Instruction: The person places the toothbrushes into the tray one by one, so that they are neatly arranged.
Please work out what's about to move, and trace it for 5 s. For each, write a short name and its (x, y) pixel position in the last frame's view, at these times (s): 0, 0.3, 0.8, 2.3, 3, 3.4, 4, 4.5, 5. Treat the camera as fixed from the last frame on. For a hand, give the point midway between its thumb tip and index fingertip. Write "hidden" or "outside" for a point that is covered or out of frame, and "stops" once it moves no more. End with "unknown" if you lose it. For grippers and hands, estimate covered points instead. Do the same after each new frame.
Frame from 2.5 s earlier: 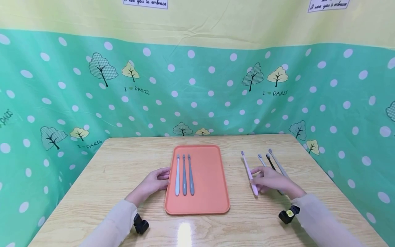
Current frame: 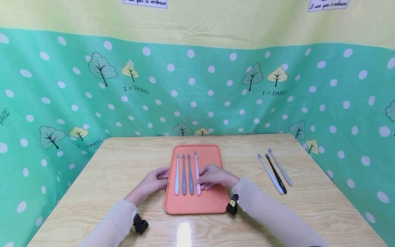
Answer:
right hand: (195, 180) (194, 180) (194, 179) (204, 174) (226, 176) (241, 173) (267, 176) (277, 179) (275, 180)

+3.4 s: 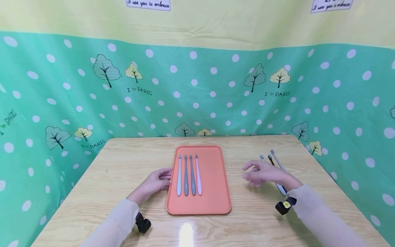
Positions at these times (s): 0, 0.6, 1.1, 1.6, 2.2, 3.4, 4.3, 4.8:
pale blue toothbrush: (264, 161) (264, 161) (264, 161) (264, 161) (269, 176) (263, 173) (245, 170) (228, 171)
black toothbrush: (273, 163) (273, 163) (273, 163) (275, 175) stops
right hand: (244, 174) (269, 177) (279, 180) (278, 182) (276, 183) (265, 181) (247, 178) (230, 179)

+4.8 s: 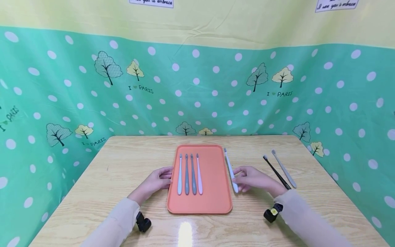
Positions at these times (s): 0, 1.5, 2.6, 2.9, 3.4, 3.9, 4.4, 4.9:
pale blue toothbrush: (231, 171) (207, 172) (205, 174) stops
right hand: (231, 178) (205, 181) (204, 181) (204, 182) (204, 181) (207, 180) (219, 176) (234, 175)

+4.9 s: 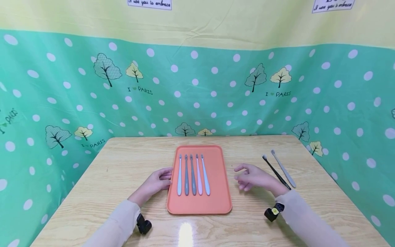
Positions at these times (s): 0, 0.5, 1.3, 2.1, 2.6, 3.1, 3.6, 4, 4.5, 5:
black toothbrush: (278, 175) (278, 175) (278, 175) (278, 175) (277, 175) (276, 175) (271, 172) (261, 172) (251, 170) (241, 171)
right hand: (233, 175) (251, 174) (282, 174) (284, 178) (281, 180) (278, 182) (273, 179) (264, 178) (253, 176) (240, 177)

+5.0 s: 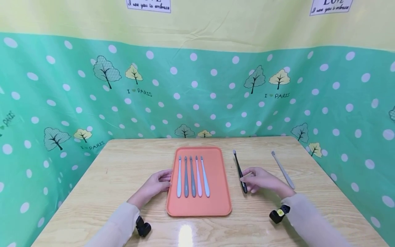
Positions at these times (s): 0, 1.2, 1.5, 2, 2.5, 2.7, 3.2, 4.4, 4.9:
black toothbrush: (240, 172) (219, 175) (216, 174) (212, 175) stops
right hand: (240, 179) (218, 182) (215, 181) (211, 182) (210, 183) (210, 182) (210, 181) (232, 174) (258, 171)

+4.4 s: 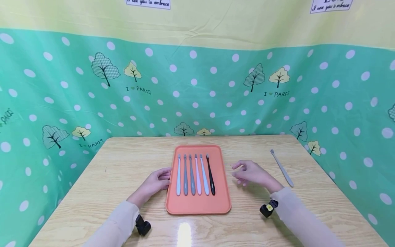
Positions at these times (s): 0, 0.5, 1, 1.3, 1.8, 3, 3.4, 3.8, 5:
light gray toothbrush: (282, 168) (282, 168) (282, 168) (282, 168) (282, 168) (281, 167) (280, 169) (276, 167) (252, 168)
right hand: (231, 173) (258, 169) (278, 168) (284, 169) (286, 173) (284, 176) (283, 180) (280, 178) (252, 179)

